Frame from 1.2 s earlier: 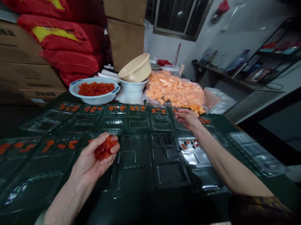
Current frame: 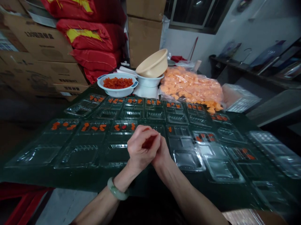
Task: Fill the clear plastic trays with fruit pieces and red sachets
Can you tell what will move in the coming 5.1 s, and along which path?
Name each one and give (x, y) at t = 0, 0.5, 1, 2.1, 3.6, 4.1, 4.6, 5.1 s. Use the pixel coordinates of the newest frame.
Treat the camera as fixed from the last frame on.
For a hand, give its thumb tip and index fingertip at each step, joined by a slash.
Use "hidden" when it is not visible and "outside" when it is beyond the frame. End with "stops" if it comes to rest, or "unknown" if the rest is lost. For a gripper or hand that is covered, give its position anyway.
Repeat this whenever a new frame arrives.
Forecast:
handful of red-orange dried fruit pieces: (149, 142) (133, 127) (126, 131) (126, 132) (128, 136) (135, 143) (136, 143) (120, 146)
left hand: (158, 137)/(159, 135) (138, 117)/(132, 117) (130, 121)/(124, 121) (130, 122)/(125, 122) (128, 127)/(124, 128) (144, 139)/(144, 134) (143, 140)/(145, 135) (123, 121)/(125, 121)
right hand: (152, 130)/(148, 134) (171, 127)/(170, 125) (175, 130)/(172, 129) (185, 127)/(189, 123) (151, 122)/(150, 121) (141, 133)/(138, 133) (138, 133)/(137, 135) (146, 128)/(145, 130)

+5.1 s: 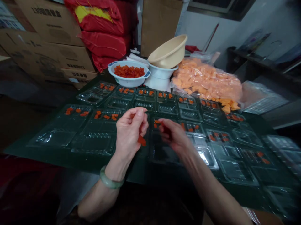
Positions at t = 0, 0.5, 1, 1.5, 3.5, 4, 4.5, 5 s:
handful of red-orange dried fruit pieces: (141, 137) (128, 136) (123, 134) (116, 137) hidden hidden (182, 154) (185, 153)
left hand: (145, 112)/(146, 113) (133, 116)/(133, 117) (124, 119)/(129, 117) (117, 120)/(123, 119) unknown
right hand: (162, 121)/(160, 123) (170, 118)/(173, 122) (178, 117)/(179, 119) (174, 118)/(172, 122) (134, 142)/(137, 143) (154, 141)/(156, 143) (231, 147)/(216, 146) (258, 146)/(252, 152)

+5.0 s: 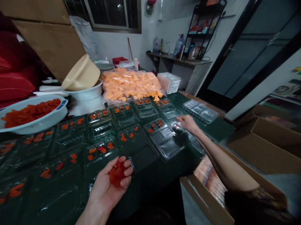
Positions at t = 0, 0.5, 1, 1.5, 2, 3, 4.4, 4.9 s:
handful of red-orange dried fruit pieces: (118, 173) (118, 171) (117, 173) (117, 175) (125, 172) (118, 172) (120, 175) (98, 181)
left hand: (120, 160)/(122, 160) (120, 159)/(124, 158) (120, 162)/(123, 158) (122, 161)/(123, 158) (128, 160)/(130, 158) (123, 162)/(124, 159) (120, 156)/(126, 166) (91, 164)/(99, 163)
right hand: (177, 119)/(178, 125) (188, 114)/(187, 117) (184, 117)/(185, 114) (185, 118)/(186, 119) (177, 128)/(176, 128) (182, 122)/(182, 118) (141, 167)/(134, 158) (103, 181)/(96, 170)

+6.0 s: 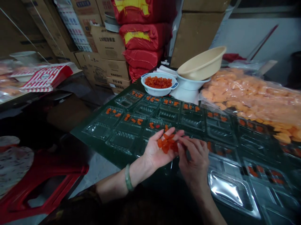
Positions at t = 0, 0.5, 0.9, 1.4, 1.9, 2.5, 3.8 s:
handful of red-orange dried fruit pieces: (167, 144) (163, 146) (150, 143) (131, 143) (138, 145) (114, 151) (118, 132)
orange dried fruit slice: hidden hidden (173, 132) (169, 131) (149, 134) (142, 120) hidden
left hand: (165, 131)/(173, 130) (162, 135)/(169, 130) (151, 132)/(158, 133) (132, 130)/(138, 133) (138, 132)/(147, 135) (116, 140)/(121, 141) (116, 121)/(124, 122)
right hand: (180, 144)/(178, 139) (171, 139)/(167, 137) (179, 132)/(173, 131) (170, 133)/(171, 130) (154, 135)/(152, 131) (145, 119)/(145, 120) (137, 115)/(137, 118)

